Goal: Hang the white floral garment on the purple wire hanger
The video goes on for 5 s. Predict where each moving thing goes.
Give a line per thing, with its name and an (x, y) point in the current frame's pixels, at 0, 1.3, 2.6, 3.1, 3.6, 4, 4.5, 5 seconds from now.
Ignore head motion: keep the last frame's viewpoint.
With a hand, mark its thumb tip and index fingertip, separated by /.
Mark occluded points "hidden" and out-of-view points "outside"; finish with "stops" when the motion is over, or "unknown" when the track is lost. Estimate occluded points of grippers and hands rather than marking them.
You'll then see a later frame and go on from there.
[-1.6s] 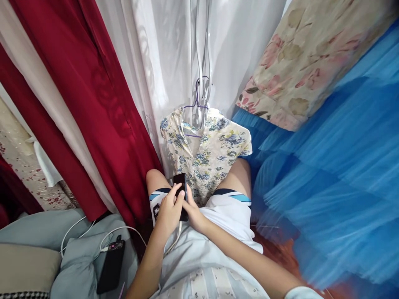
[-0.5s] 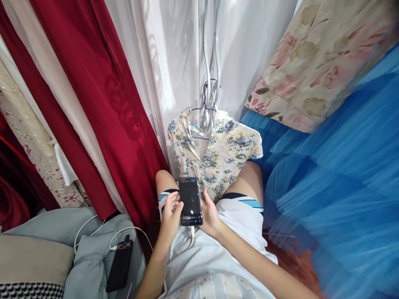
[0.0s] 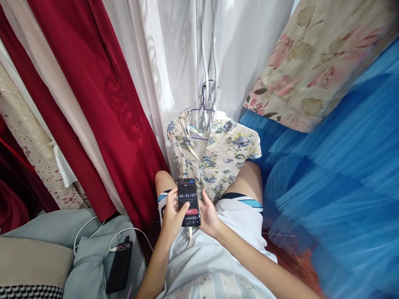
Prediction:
black smartphone: (188, 202) (123, 239) (115, 259) (115, 259) (115, 259) (115, 259) (115, 259) hidden
white garment with blue flowers: (213, 155) (213, 155) (209, 158) (210, 157) (207, 157) (208, 156) (203, 154) (206, 161)
left hand: (187, 203)/(178, 191) (136, 237)/(122, 230) (203, 160)/(195, 151) (204, 161)/(205, 162) (208, 175)/(208, 179) (208, 175)/(206, 172) (214, 187)/(217, 183) (202, 127)/(205, 120)
right hand: (201, 190)/(184, 192) (189, 197)/(179, 200) (208, 153)/(210, 148) (226, 150)/(229, 143) (209, 171)/(214, 182) (209, 169)/(210, 179) (205, 123)/(204, 128) (207, 120)/(205, 129)

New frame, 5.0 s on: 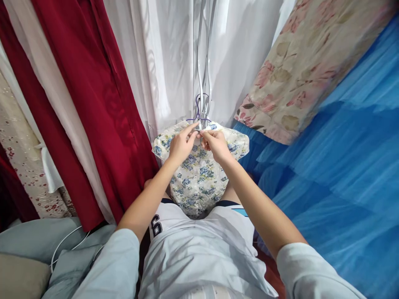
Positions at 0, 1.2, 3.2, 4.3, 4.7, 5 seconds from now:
white garment with blue flowers: (199, 169) (204, 176) (202, 169) (175, 184) (205, 162) (208, 171)
purple wire hanger: (199, 122) (199, 122) (199, 122) (185, 148) (207, 119) (209, 130)
left hand: (196, 137)/(199, 131) (171, 156)/(171, 159) (175, 123)/(172, 125) (205, 140)/(210, 131) unknown
right hand: (201, 131)/(199, 139) (208, 168)/(207, 177) (233, 133)/(232, 141) (213, 163)/(220, 132) (234, 141)/(240, 114) (230, 160)/(232, 136)

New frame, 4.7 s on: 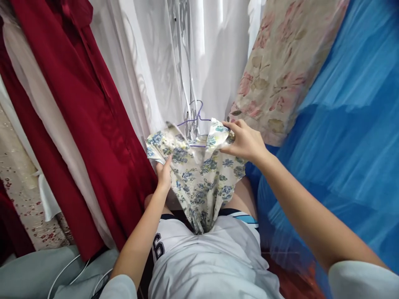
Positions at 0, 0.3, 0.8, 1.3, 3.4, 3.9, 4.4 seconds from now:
white garment with blue flowers: (198, 173) (202, 182) (200, 176) (196, 179) (197, 176) (212, 179) (211, 199)
purple wire hanger: (196, 131) (197, 143) stops
right hand: (223, 149)/(225, 124) (222, 169)/(220, 146) (197, 189)/(198, 194) (198, 190)/(201, 195) (207, 172)/(211, 177) (232, 169)/(231, 174) (208, 175)/(208, 187)

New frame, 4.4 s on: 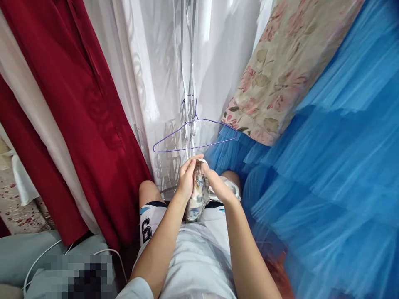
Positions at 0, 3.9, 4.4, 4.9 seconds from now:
white garment with blue flowers: (201, 191) (178, 170) (192, 171) (193, 169)
purple wire hanger: (195, 135) (177, 136) (176, 130) (176, 130)
left hand: (195, 160)/(202, 157) (161, 182)/(170, 178) (182, 199)/(179, 194) (196, 194)/(197, 194)
right hand: (200, 167)/(199, 179) (183, 183)/(184, 190) (200, 185)/(206, 195) (193, 185)/(195, 195)

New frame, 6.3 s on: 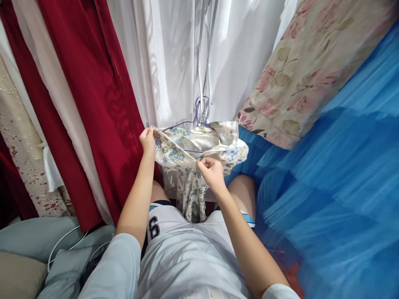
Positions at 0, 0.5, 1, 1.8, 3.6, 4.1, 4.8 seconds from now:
white garment with blue flowers: (196, 166) (205, 184) (203, 205) (199, 174) (191, 175) (205, 172) (204, 174)
purple wire hanger: (196, 135) (196, 135) (196, 135) (196, 135) (206, 139) (208, 130) (210, 128)
left hand: (153, 129)/(156, 132) (174, 165)/(177, 170) (201, 177)/(209, 178) (159, 153)/(158, 155) unknown
right hand: (198, 166)/(202, 172) (232, 176)/(230, 186) (206, 189)/(204, 190) (221, 136)/(218, 133) (228, 164)/(238, 137) (230, 151)/(235, 121) (200, 183)/(202, 191)

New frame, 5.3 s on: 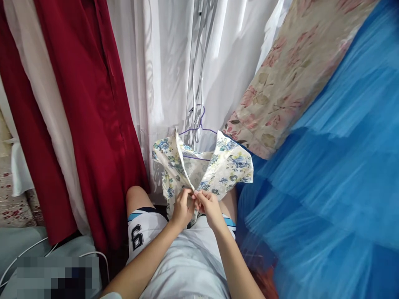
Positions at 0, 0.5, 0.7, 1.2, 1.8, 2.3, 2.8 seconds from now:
white garment with blue flowers: (199, 174) (197, 172) (197, 171) (196, 175) (205, 183) (196, 203) (206, 193)
left hand: (193, 199)/(193, 196) (195, 210)/(202, 202) (202, 194)/(204, 193) (188, 126)/(190, 129) (176, 167)/(179, 170) (207, 168)/(209, 170) (170, 183)/(165, 187)
right hand: (195, 192)/(194, 201) (203, 140)/(203, 145) (208, 137)/(205, 142) (200, 150)/(200, 156) (227, 173)/(224, 176) (198, 182)/(195, 189) (225, 163)/(225, 163)

